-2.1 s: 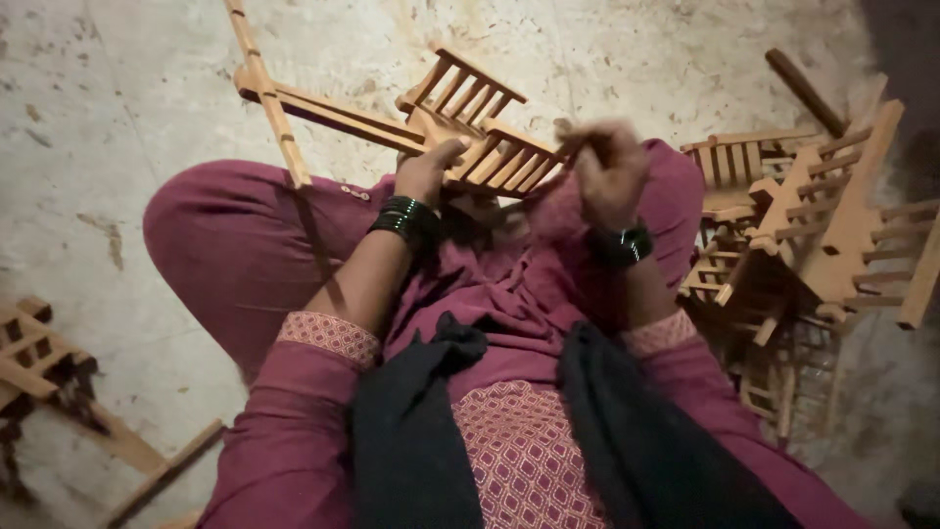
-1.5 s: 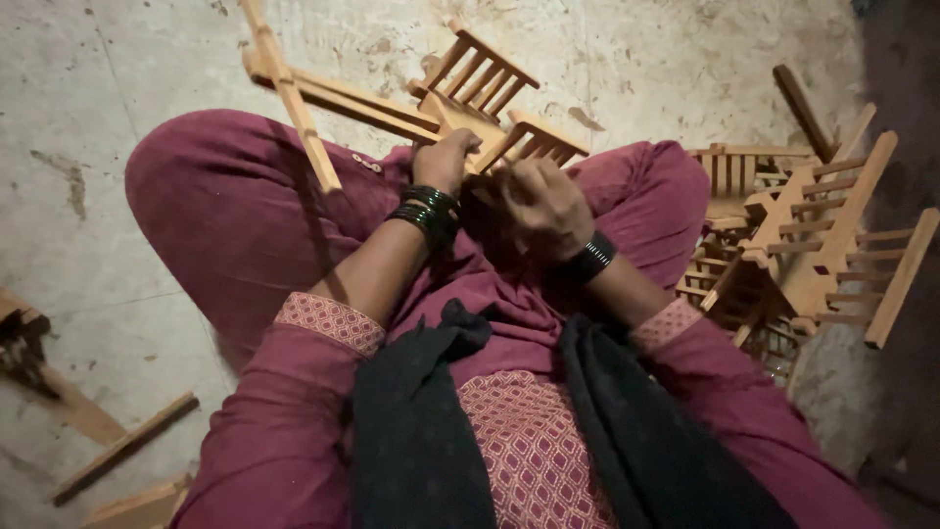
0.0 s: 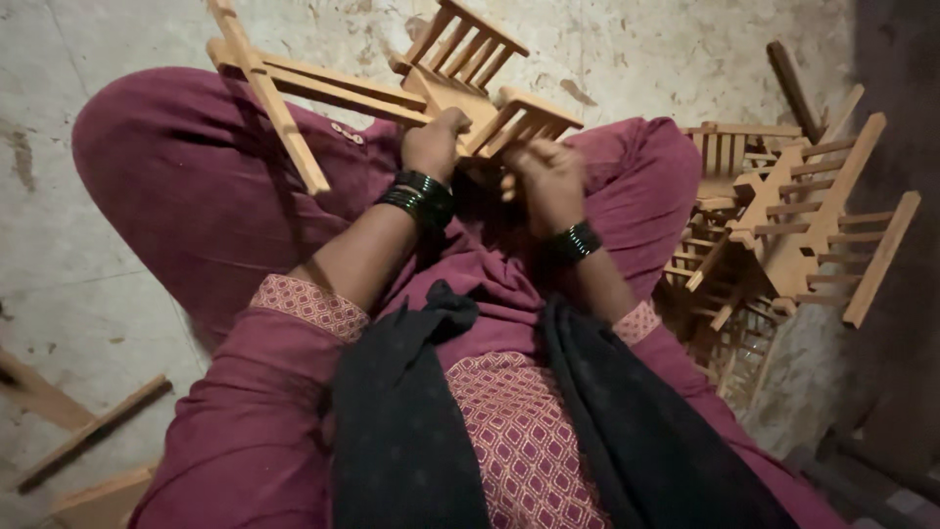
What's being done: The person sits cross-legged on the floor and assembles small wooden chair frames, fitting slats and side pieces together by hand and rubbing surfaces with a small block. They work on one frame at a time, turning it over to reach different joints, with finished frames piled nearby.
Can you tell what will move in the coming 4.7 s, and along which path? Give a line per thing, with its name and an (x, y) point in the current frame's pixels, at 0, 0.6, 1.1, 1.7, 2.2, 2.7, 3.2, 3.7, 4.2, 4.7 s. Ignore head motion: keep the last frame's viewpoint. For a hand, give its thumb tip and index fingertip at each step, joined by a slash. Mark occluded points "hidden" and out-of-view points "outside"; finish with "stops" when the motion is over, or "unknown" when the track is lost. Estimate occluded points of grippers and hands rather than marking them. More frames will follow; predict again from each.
small sanding block: (511, 156) (523, 142) (543, 124) (544, 143) (545, 158) (507, 168) (541, 142) (532, 145) (530, 153) (556, 148)
left hand: (460, 116)/(462, 131) (457, 114)/(460, 128) (462, 107)/(463, 122) (464, 111)/(465, 126) (453, 104)/(456, 119) (451, 109)/(453, 124) (451, 111)/(453, 125) (452, 98)/(450, 113) (453, 101)/(453, 114) (458, 113)/(460, 123)
right hand: (520, 139)/(516, 141) (528, 136)/(525, 128) (540, 146)/(535, 132) (518, 173)/(519, 150) (537, 171)/(539, 148) (522, 151)/(523, 148) (533, 143)/(533, 141) (556, 152)/(544, 140) (546, 153)/(548, 143) (545, 165)/(544, 159)

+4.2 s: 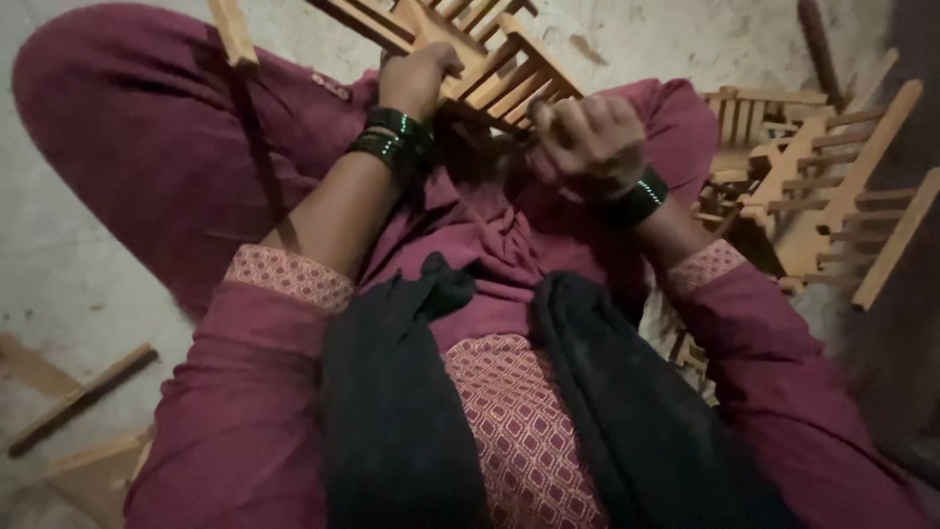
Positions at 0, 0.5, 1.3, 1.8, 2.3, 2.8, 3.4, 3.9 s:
small sanding block: (536, 113) (564, 108) (549, 118) (538, 129) (569, 115) hidden hidden (593, 109)
left hand: (453, 54)/(454, 69) (459, 68)/(460, 79) (436, 54)/(445, 67) (446, 63)/(450, 76) (449, 59)/(451, 71) (453, 65)/(453, 76) (457, 59)/(461, 73) (437, 42)/(442, 54)
right hand: (553, 114)/(556, 103) (552, 128)/(550, 121) (558, 129)/(551, 115) (550, 118)/(541, 127) (565, 138)/(562, 119) (553, 137)/(549, 127) (549, 142)/(554, 141) (586, 124)/(582, 107)

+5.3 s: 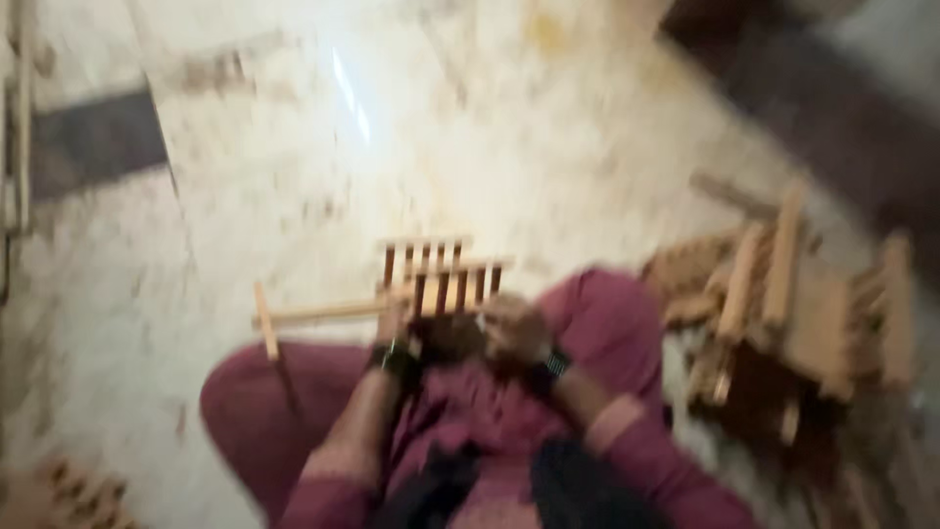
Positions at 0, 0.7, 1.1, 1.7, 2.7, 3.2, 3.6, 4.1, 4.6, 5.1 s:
slatted wooden frame with long T-shaped shaft: (432, 291) (451, 255) (451, 262) (444, 253) (435, 258) (435, 256) (441, 259) (442, 258) (442, 262) (445, 255)
small sanding block: hidden (477, 249) (482, 256) (489, 265) (490, 263) (472, 270) hidden hidden hidden hidden
left hand: (406, 280)/(415, 272) (423, 251)/(438, 255) (427, 256)/(434, 255) (408, 244)/(414, 251) (389, 246)/(374, 262) (462, 265)/(462, 262) (458, 279)/(417, 251) (448, 280)/(420, 255) (424, 290)/(427, 278) (434, 281)/(425, 263)
right hand: (485, 318)/(474, 305) (485, 262)/(469, 242) (476, 304)/(455, 294) (496, 257)/(482, 249) (481, 259)/(477, 243) (469, 277)/(464, 252) (488, 272)/(473, 255) (480, 287)/(457, 255) (504, 291)/(503, 240) (502, 295)/(501, 239)

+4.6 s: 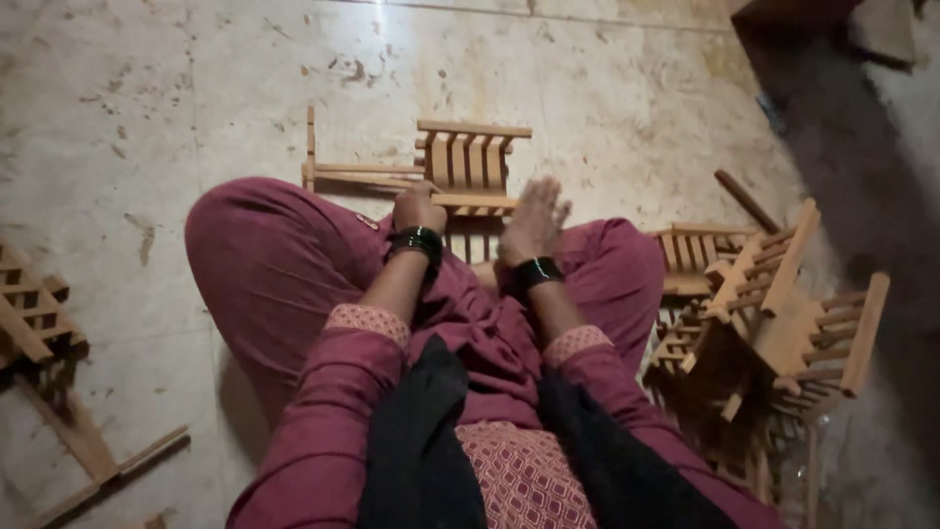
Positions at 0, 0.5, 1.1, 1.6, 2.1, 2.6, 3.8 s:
slatted wooden frame with long T-shaped shaft: (460, 178) (464, 172) (464, 165) (462, 169) (459, 166) (462, 168) (480, 185)
left hand: (434, 199)/(440, 189) (445, 195)/(441, 174) (451, 191)/(454, 180) (463, 204)/(451, 182) (463, 210)/(446, 177) (463, 213)/(448, 177) (466, 208)/(469, 194)
right hand: (513, 225)/(529, 175) (509, 230)/(526, 173) (489, 211)/(484, 165) (472, 216)/(474, 173) (470, 218)/(473, 171) (488, 182)/(486, 162) unknown

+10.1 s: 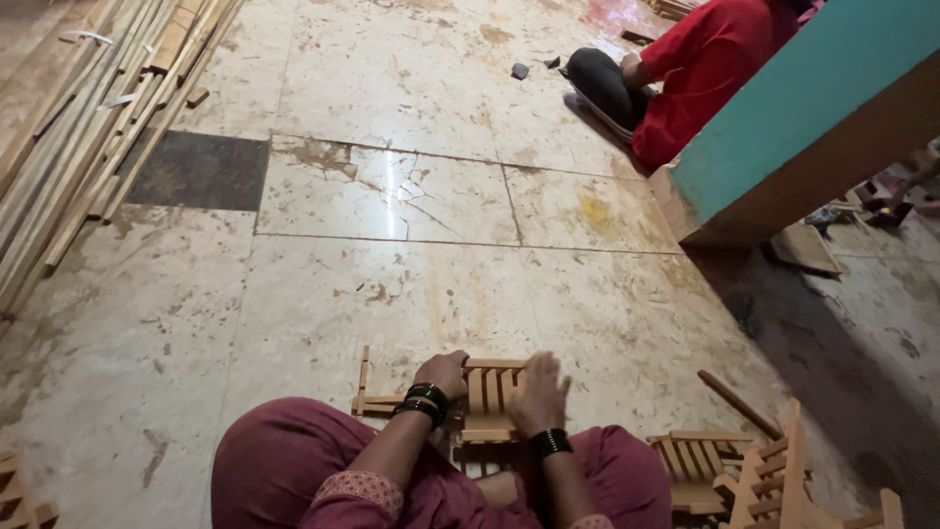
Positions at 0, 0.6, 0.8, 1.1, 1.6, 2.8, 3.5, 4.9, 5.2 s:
slatted wooden frame with long T-shaped shaft: (485, 400) (481, 402) (472, 400) (476, 409) (466, 415) (473, 408) stops
left hand: (463, 378)/(466, 363) (466, 398)/(461, 346) (467, 402)/(459, 345) (464, 403)/(457, 353) (452, 382)/(457, 370) (458, 387)/(457, 368) (462, 390)/(460, 362) (465, 369)/(464, 357) (465, 370)/(465, 359)
right hand: (516, 388)/(536, 348) (503, 393)/(526, 351) (473, 397)/(488, 351) (493, 396)/(498, 364) (483, 398)/(483, 362) (489, 391)/(516, 354) (489, 386)/(517, 354) (471, 400)/(485, 369) (481, 398)/(504, 362)

